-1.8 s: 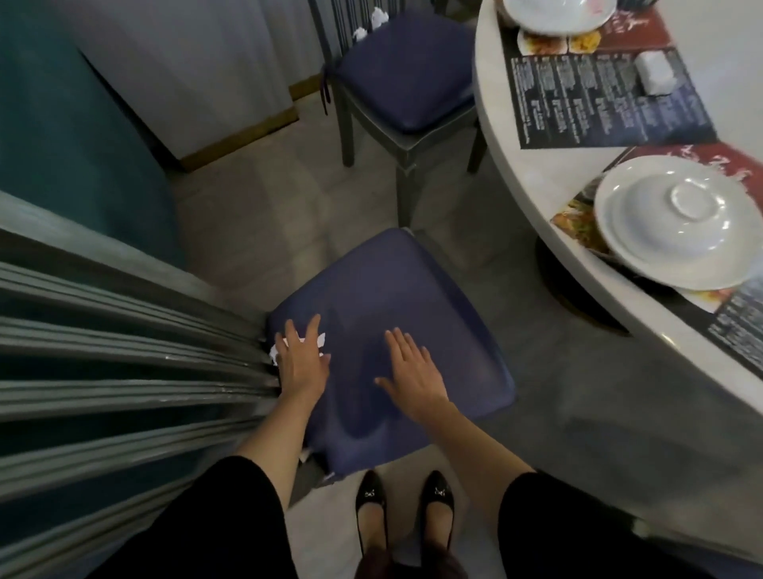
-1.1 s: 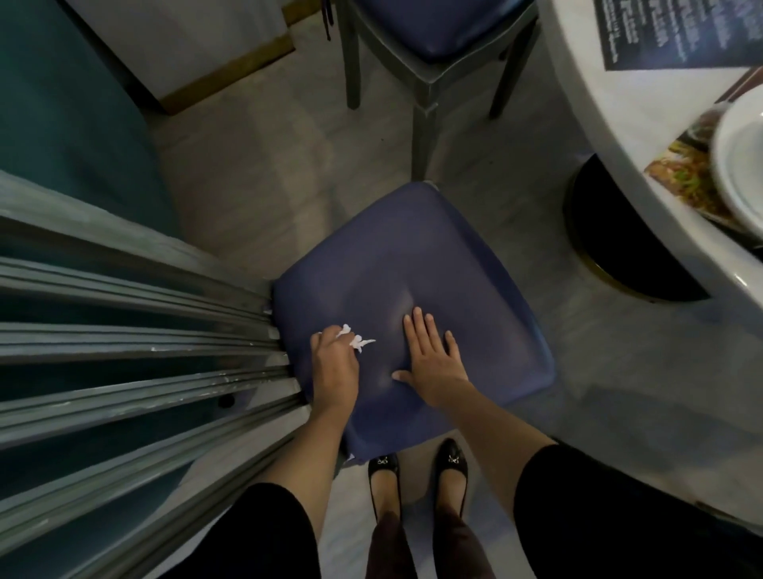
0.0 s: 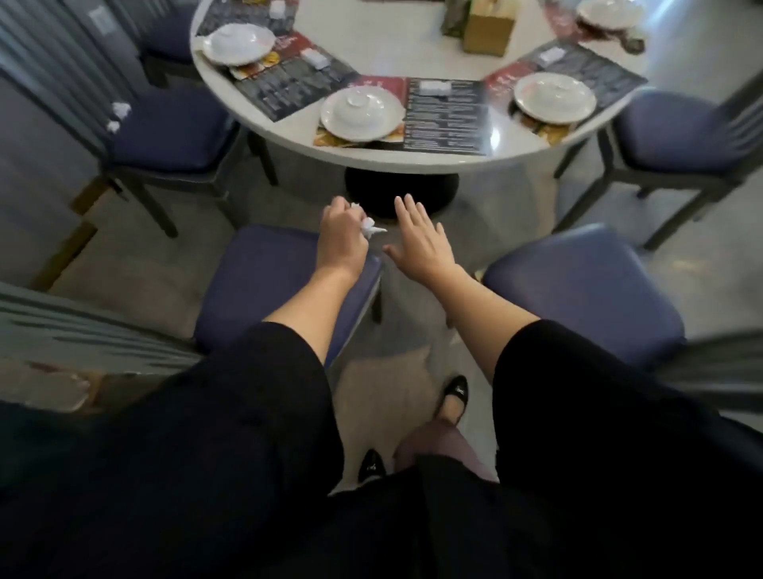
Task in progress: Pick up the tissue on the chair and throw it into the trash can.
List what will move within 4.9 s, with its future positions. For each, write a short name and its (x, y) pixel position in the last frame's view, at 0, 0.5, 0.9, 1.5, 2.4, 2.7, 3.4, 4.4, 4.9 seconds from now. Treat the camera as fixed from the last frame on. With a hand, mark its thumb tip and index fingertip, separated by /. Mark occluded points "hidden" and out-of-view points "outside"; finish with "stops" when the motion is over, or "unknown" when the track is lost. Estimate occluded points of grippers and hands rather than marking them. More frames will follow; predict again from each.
small crumpled white tissue: (367, 224) (653, 345) outside outside outside outside outside outside outside
left hand: (358, 222)/(358, 227) (628, 328)/(627, 328) outside outside outside outside outside outside outside
right hand: (386, 247)/(401, 197) (630, 362)/(685, 305) outside outside outside outside outside outside outside

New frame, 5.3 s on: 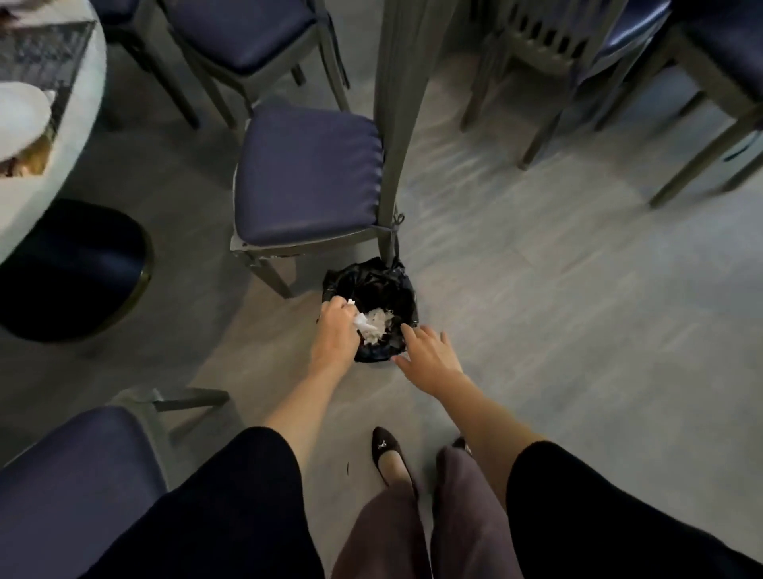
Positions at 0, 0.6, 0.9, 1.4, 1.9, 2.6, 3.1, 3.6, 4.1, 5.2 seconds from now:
left hand: (343, 326)/(353, 320) (364, 319)/(366, 311) (369, 332)/(371, 311) (427, 266)/(418, 233) (504, 137)/(502, 86) outside outside outside outside outside
right hand: (394, 353)/(405, 321) (395, 340)/(389, 325) (392, 346)/(385, 329) (443, 266)/(460, 230) (532, 127)/(554, 71) outside outside outside outside outside

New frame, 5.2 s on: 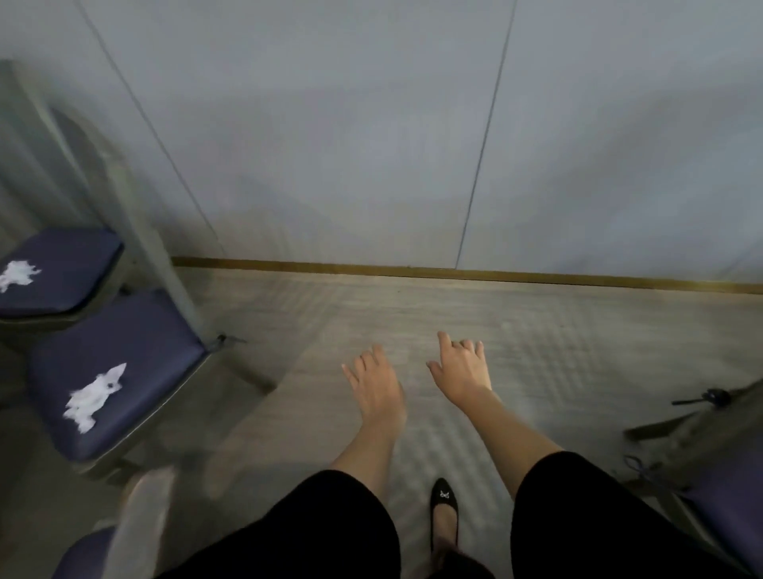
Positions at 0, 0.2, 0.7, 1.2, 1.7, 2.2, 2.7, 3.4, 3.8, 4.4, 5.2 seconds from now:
large crumpled white tissue: (93, 398) (93, 398) (93, 398) (93, 398) (93, 398) (95, 394) (91, 378) (20, 394) (61, 417) (268, 472) outside
left hand: (385, 378)/(374, 345) (413, 334)/(397, 306) (239, 301)/(219, 289) (101, 356)/(74, 351) (90, 377)/(58, 373) (106, 387)/(102, 387) (99, 387)/(107, 378) (35, 405)/(44, 393) (95, 412)/(92, 406) (290, 445)/(280, 445) outside
right hand: (432, 359)/(443, 336) (456, 322)/(467, 303) (263, 281)/(262, 264) (141, 339)/(125, 328) (120, 362)/(107, 347) (144, 381)/(131, 368) (144, 382)/(132, 369) (106, 342)/(80, 326) (118, 371)/(73, 371) (251, 438)/(206, 470) outside

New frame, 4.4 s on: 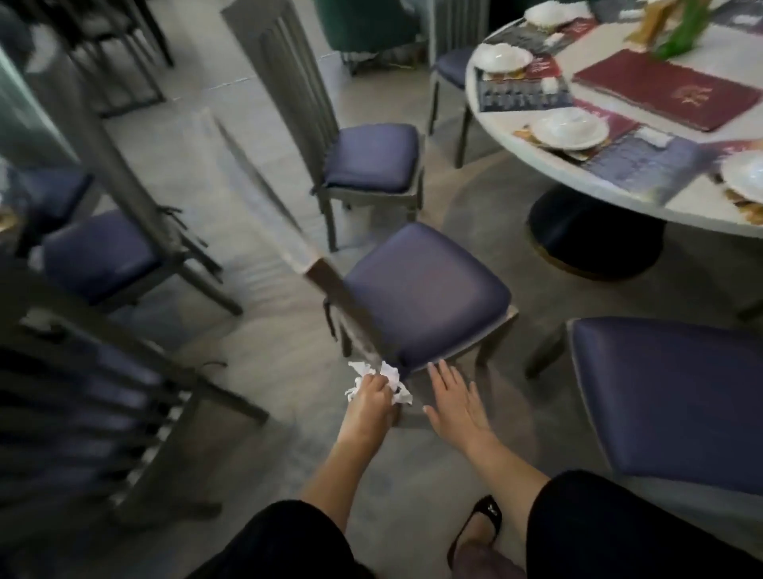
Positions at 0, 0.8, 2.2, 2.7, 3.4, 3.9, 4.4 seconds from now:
large crumpled white tissue: (379, 383) (209, 320) (203, 163) (207, 125) (235, 57) (303, 40) (337, 59)
left hand: (377, 412)/(389, 409) (210, 337)/(220, 336) (205, 174)/(214, 174) (207, 135)/(216, 136) (232, 63)/(239, 66) (295, 47)/(299, 49) (328, 66)/(329, 68)
right hand: (426, 402)/(435, 359) (262, 338)/(267, 301) (231, 167)/(235, 144) (228, 135)/(235, 116) (249, 68)/(261, 57) (307, 59)/(322, 53) (327, 79)/(341, 78)

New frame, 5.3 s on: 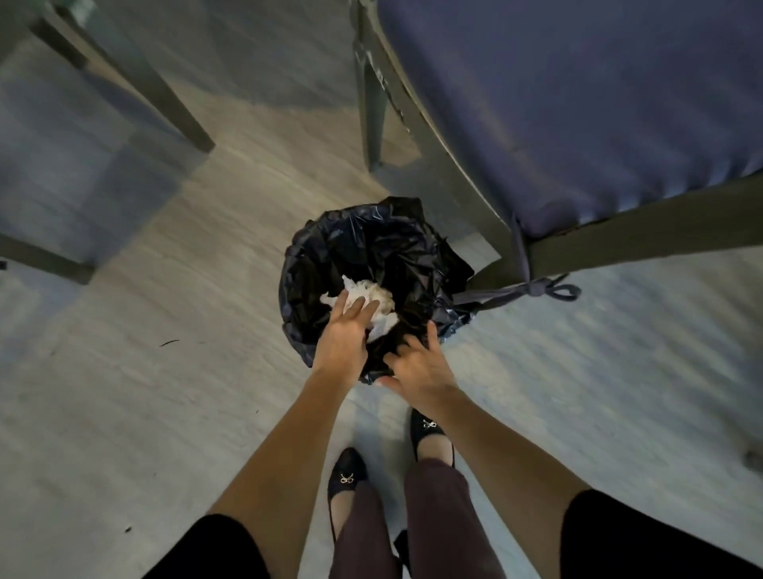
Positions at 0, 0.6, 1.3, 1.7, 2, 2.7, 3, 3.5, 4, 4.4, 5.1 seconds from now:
large crumpled white tissue: (356, 301) (397, 362) hidden hidden hidden hidden hidden hidden hidden hidden hidden
left hand: (357, 332)/(374, 297) (529, 455)/(554, 370) unknown
right hand: (378, 377)/(388, 358) (562, 436)/(589, 389) unknown

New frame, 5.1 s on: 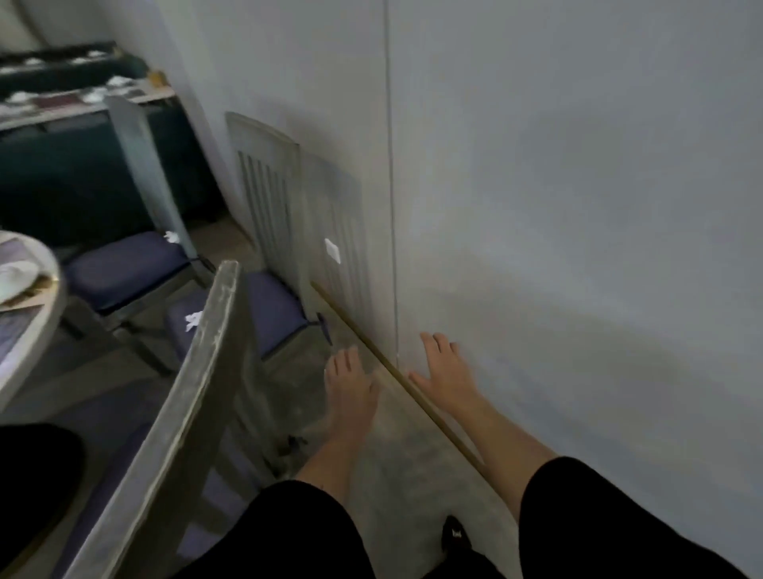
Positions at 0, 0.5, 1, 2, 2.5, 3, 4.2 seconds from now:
crumpled white tissue: (193, 320) (193, 320) (193, 320) (193, 320) (205, 309) (192, 308) (273, 324)
left hand: (378, 375)/(351, 344) (271, 296)/(243, 285) (217, 281)/(198, 268) (225, 300)/(209, 302) (212, 317)/(213, 312) (204, 323)/(204, 311) (294, 339)/(289, 334)
right hand: (407, 370)/(424, 334) (291, 298)/(292, 273) (244, 270)/(240, 249) (249, 325)/(235, 306) (249, 326)/(235, 306) (251, 309)/(236, 300) (317, 346)/(301, 316)

